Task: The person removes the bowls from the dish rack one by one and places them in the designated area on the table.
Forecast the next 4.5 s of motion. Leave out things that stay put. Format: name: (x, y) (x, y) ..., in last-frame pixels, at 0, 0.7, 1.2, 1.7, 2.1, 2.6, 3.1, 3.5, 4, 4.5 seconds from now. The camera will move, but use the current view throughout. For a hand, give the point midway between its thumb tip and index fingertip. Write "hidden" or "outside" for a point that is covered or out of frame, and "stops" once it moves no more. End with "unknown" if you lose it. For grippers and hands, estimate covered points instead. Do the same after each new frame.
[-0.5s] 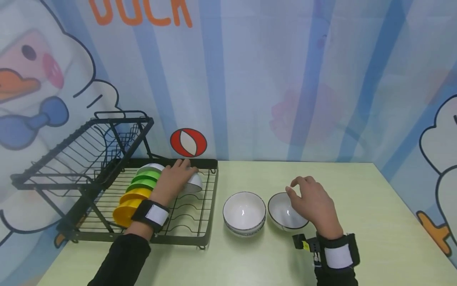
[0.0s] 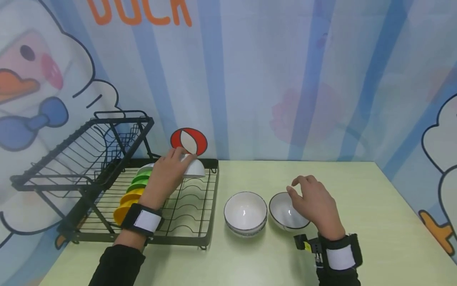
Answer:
white bowl with dark rim: (191, 168) (189, 168) (191, 173) (194, 176) (197, 174) (203, 177) (214, 183) (215, 184) (224, 191) (228, 194)
left hand: (192, 162) (187, 161) (187, 168) (190, 171) (193, 171) (199, 174) (208, 176) (209, 177) (218, 180) (221, 183)
right hand: (285, 184) (288, 183) (286, 184) (285, 184) (279, 184) (266, 183) (251, 186) (246, 197) (241, 208) (243, 203)

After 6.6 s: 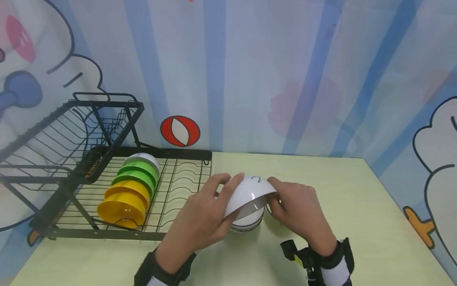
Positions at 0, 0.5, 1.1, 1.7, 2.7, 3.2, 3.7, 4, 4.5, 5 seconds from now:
white bowl with dark rim: (250, 195) (260, 195) (275, 191) (282, 192) (287, 196) (289, 199) (288, 203) stops
left hand: (239, 189) (245, 190) (245, 193) (244, 195) (238, 196) (238, 197) (238, 199) (236, 197) (228, 198) (224, 197)
right hand: (267, 189) (277, 186) (289, 183) (290, 180) (294, 186) (297, 192) (297, 196) (296, 198) (301, 188) (296, 187)

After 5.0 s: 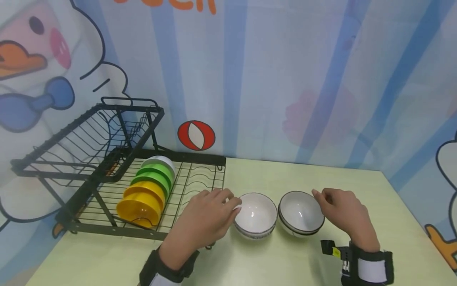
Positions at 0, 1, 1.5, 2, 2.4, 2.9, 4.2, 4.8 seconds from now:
yellow plastic bowl: (139, 211) (139, 211) (139, 211) (139, 211) (139, 211) (141, 207) (142, 206) (147, 202)
left hand: (237, 202) (204, 196) (179, 194) (170, 198) (166, 199) (160, 206) stops
right hand: (310, 196) (303, 198) (302, 198) (301, 198) (301, 199) (301, 200) (299, 203) (298, 203)

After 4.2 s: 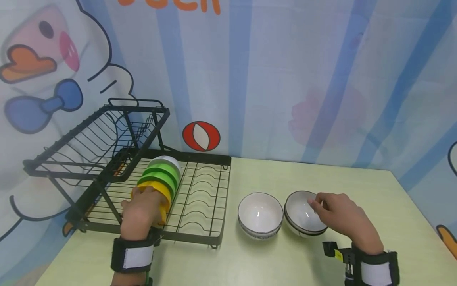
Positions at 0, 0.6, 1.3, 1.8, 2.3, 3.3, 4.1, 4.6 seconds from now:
yellow plastic bowl: (149, 205) (154, 201) (160, 202) (165, 202) (173, 201) (200, 201) (212, 213) (220, 221)
left hand: (167, 209) (168, 207) (170, 204) (174, 202) (182, 200) (203, 200) (208, 202) (217, 209)
right hand: (306, 203) (304, 203) (304, 203) (304, 203) (301, 202) (297, 203) stops

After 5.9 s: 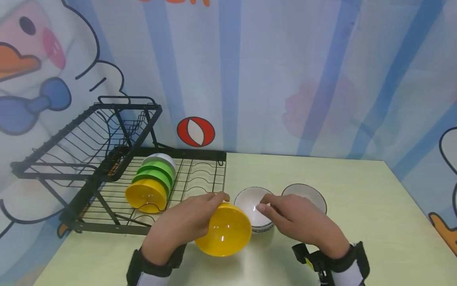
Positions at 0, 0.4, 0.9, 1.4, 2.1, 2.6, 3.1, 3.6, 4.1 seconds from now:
yellow plastic bowl: (223, 230) (225, 231) (229, 234) (236, 246) (236, 254) (237, 255) (239, 256) stops
left hand: (220, 209) (221, 209) (226, 211) (232, 217) (237, 217) (240, 217) (242, 214) (236, 211) (224, 201)
right hand: (256, 205) (246, 215) (246, 215) (241, 213) (237, 217) (236, 218) (239, 221) (241, 223) (244, 226)

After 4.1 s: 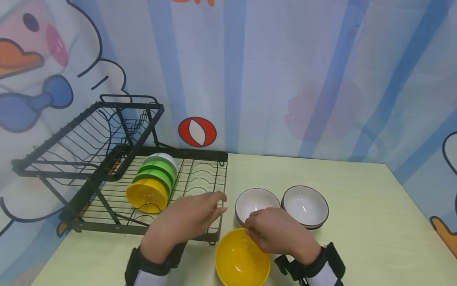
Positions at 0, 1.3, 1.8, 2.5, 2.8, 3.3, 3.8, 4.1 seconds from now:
yellow plastic bowl: (243, 259) (237, 263) (233, 262) stops
yellow plastic bowl: (148, 196) (148, 196) (148, 196) (156, 199) (156, 199) (157, 200) (159, 199) hidden
left hand: (226, 202) (188, 180) (175, 179) (169, 185) stops

